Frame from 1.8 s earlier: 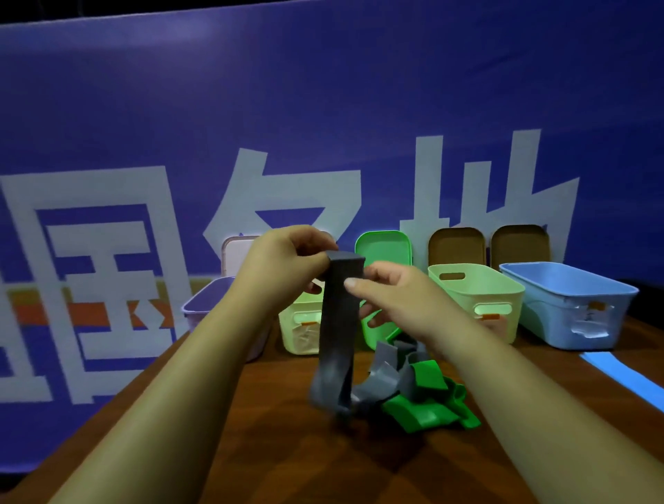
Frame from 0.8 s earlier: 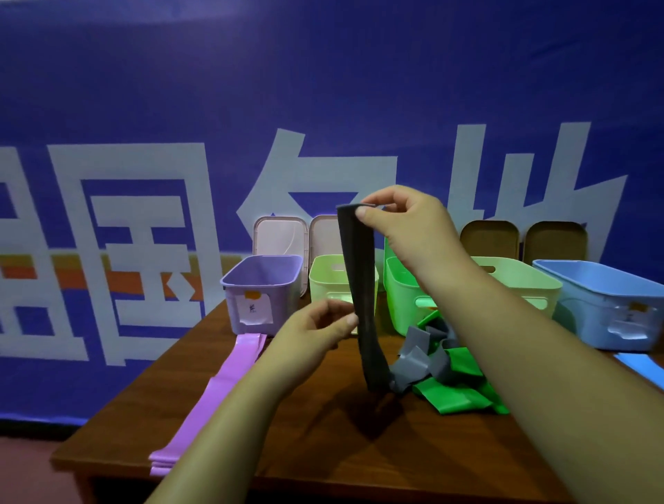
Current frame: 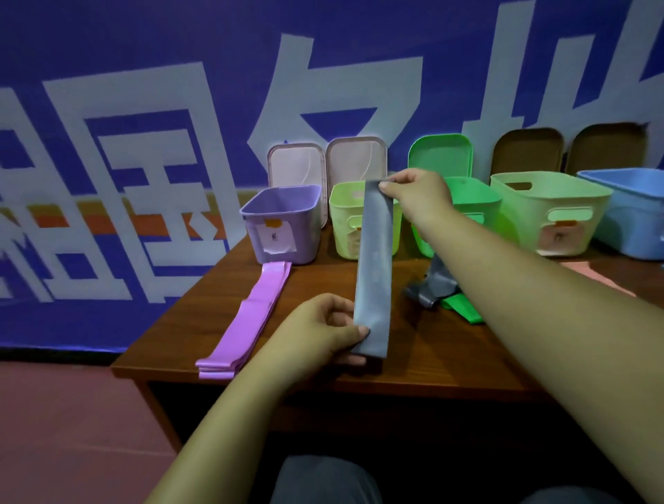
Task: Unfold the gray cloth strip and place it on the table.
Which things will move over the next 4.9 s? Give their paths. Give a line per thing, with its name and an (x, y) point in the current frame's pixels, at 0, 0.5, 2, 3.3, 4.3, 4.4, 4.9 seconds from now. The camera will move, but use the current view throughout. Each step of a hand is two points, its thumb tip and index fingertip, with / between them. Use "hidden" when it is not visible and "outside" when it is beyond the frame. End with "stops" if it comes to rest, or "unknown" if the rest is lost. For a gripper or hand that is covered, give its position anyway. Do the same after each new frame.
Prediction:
gray cloth strip: (375, 268) (361, 314) (380, 326) stops
gray cloth strip: (427, 291) (427, 291) (433, 285) (438, 248) (438, 273) stops
left hand: (366, 331)/(360, 315) (363, 356)/(350, 321) (422, 284)/(424, 271) (425, 240)/(425, 231) (419, 264)/(418, 256) (425, 261)/(420, 250) (436, 252)/(439, 246)
right hand: (380, 184)/(383, 185) (359, 257)/(362, 258) (445, 271)/(442, 268) (437, 267)/(452, 284) (477, 253)/(469, 262) (477, 253)/(470, 262) (470, 255)/(468, 265)

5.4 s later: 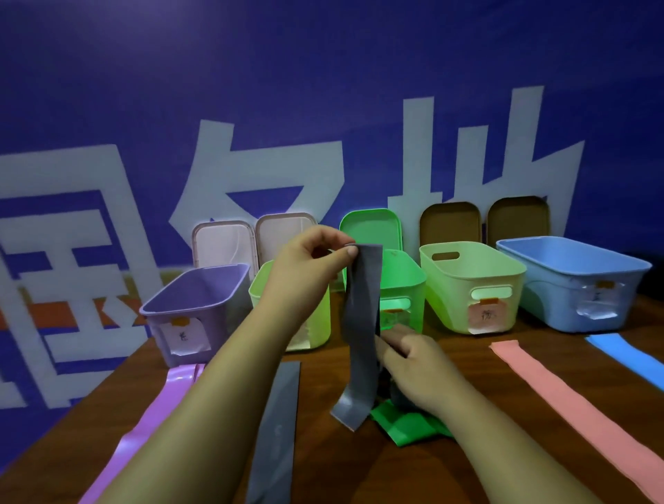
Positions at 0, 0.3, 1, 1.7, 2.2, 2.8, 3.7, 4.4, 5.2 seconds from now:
gray cloth strip: (362, 338) (364, 307) (325, 313) (256, 359) (238, 457) (241, 485) (241, 493) (278, 460) (278, 460)
gray cloth strip: hidden hidden (372, 364) (372, 364) (372, 364) (372, 364) (372, 364) (383, 357) (360, 345)
left hand: (350, 250)/(351, 246) (347, 218)/(348, 215) (321, 212)/(323, 207) (300, 395)/(312, 382) (260, 503)/(251, 453) outside/(254, 464) (264, 466)/(254, 454) (368, 384)/(386, 374) (350, 336)/(349, 318)
right hand: (371, 337)/(369, 358) (366, 340)/(371, 366) (343, 306)/(348, 295) (302, 234)/(295, 236) (287, 318)/(291, 321) (285, 357)/(292, 358) (288, 370)/(294, 365) (397, 335)/(396, 345) (386, 343)/(372, 330)

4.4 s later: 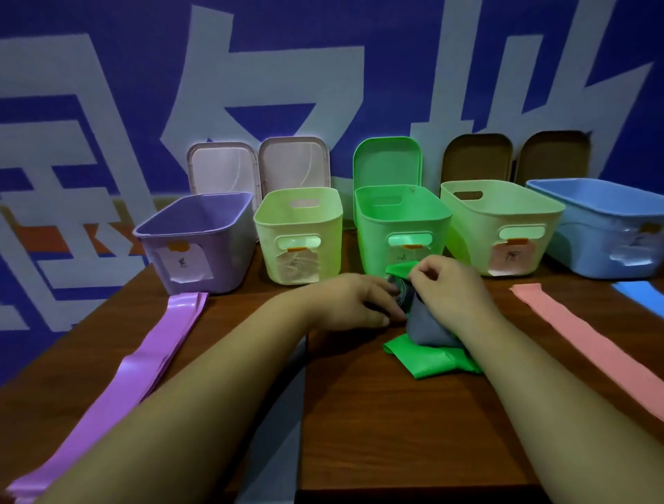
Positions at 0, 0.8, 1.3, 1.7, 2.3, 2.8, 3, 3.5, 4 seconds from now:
gray cloth strip: (402, 293) (378, 279) (375, 282) (376, 280) (396, 294) (381, 278) (375, 266) (377, 299) (384, 296)
left hand: (383, 320)/(402, 310) (366, 270)/(366, 251) (374, 275)/(379, 261) (358, 251)/(379, 267) (376, 284)/(394, 265) (369, 268)/(356, 260) (351, 250)/(339, 240) (354, 263)/(340, 245) (363, 264)/(350, 254)
right hand: (416, 272)/(414, 282) (406, 278)/(391, 264) (389, 287)/(387, 262) (388, 289)/(405, 280) (394, 291)/(407, 291) (397, 272)/(411, 284) (409, 255)/(421, 271) (398, 272)/(413, 285) (394, 276)/(406, 288)

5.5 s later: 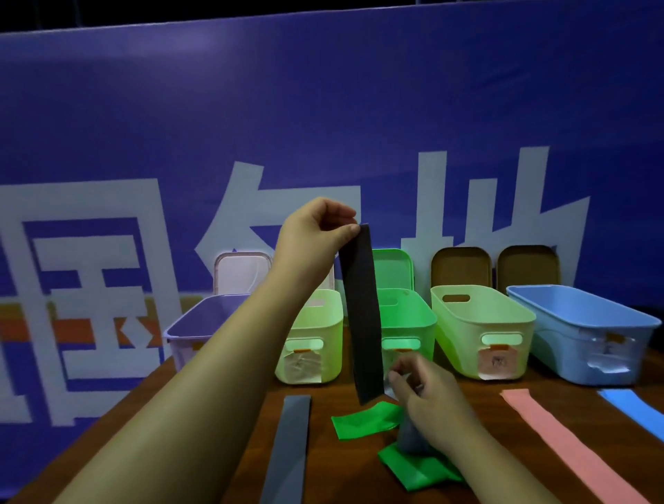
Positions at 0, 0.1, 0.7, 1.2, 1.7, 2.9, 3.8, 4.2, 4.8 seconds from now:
gray cloth strip: (363, 312) (357, 312) (334, 328) (320, 334) (286, 430) outside (301, 490) stops
left hand: (354, 227)/(351, 215) (353, 222)/(350, 211) (338, 229)/(334, 216) (334, 376)/(338, 368) (292, 499)/(281, 465) outside/(255, 495) (403, 407)/(399, 405) (393, 396)/(384, 402) (389, 408)/(387, 407)
right hand: (389, 373)/(388, 371) (389, 360)/(389, 361) (350, 246)/(345, 251) (346, 245)/(341, 248) (317, 321)/(318, 332) (318, 374)/(315, 379) (409, 380)/(411, 386) (393, 392)/(400, 387) (392, 400)/(398, 410)

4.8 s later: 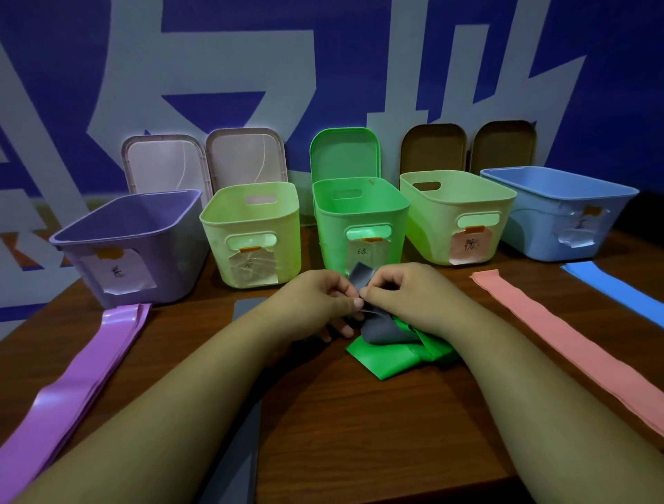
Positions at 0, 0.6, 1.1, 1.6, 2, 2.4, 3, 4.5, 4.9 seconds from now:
gray cloth strip: (379, 320) (354, 285) (347, 312) (354, 289) (370, 234) (352, 162) (290, 164) (234, 405) (234, 411)
left hand: (358, 301)/(355, 301) (284, 241)/(302, 247) (321, 291)/(327, 301) (338, 271)/(330, 277) (326, 131)/(329, 139) (319, 15)/(325, 20) outside/(259, 7) (224, 503)/(198, 438) (232, 465)/(199, 425)
right hand: (361, 292)/(368, 302) (420, 272)/(432, 279) (399, 280)/(411, 286) (396, 278)/(407, 286) (379, 254)/(389, 280) (386, 217)/(372, 259) (299, 32)/(289, 37) (250, 299)/(259, 306) (246, 296)/(268, 292)

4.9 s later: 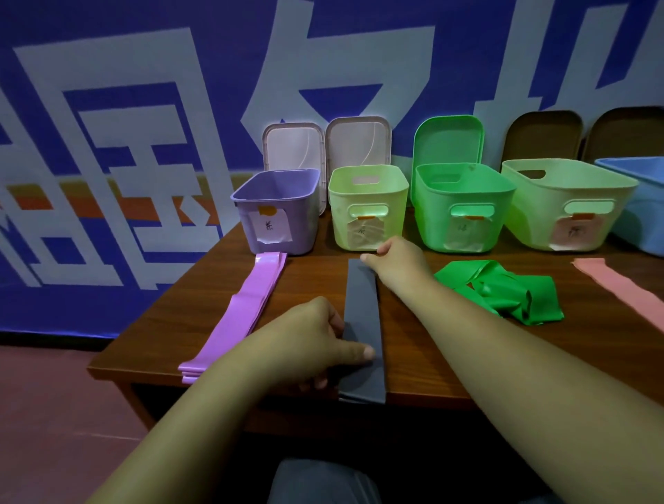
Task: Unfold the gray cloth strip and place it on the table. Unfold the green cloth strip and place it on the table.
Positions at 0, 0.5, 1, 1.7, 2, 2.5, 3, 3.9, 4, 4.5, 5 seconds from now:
gray cloth strip: (363, 327) (364, 342) stops
green cloth strip: (483, 297) (483, 297) (483, 297) (483, 297) (472, 300) (462, 301) (463, 292) (444, 285) stops
bunch of green cloth strips: (519, 292) (519, 292) (497, 294) (507, 294) (497, 281) (424, 233) (407, 276) stops
left hand: (374, 352)/(345, 328) (439, 273)/(430, 265) (442, 282)/(440, 269) (463, 275)/(460, 252) (488, 273)/(461, 237) (420, 226)/(415, 210) (425, 242)/(439, 230) (444, 238)/(443, 238) (443, 238)/(442, 239) (449, 239)/(448, 240) (442, 249)/(449, 242)
right hand: (362, 253)/(378, 253) (466, 240)/(462, 242) (468, 261)/(464, 253) (490, 262)/(487, 267) (470, 239)/(467, 246) (461, 230)/(463, 236) (455, 251)/(452, 252) (450, 243)/(449, 245) (450, 245)/(447, 245) (453, 247)/(447, 248) (456, 252)/(450, 252)

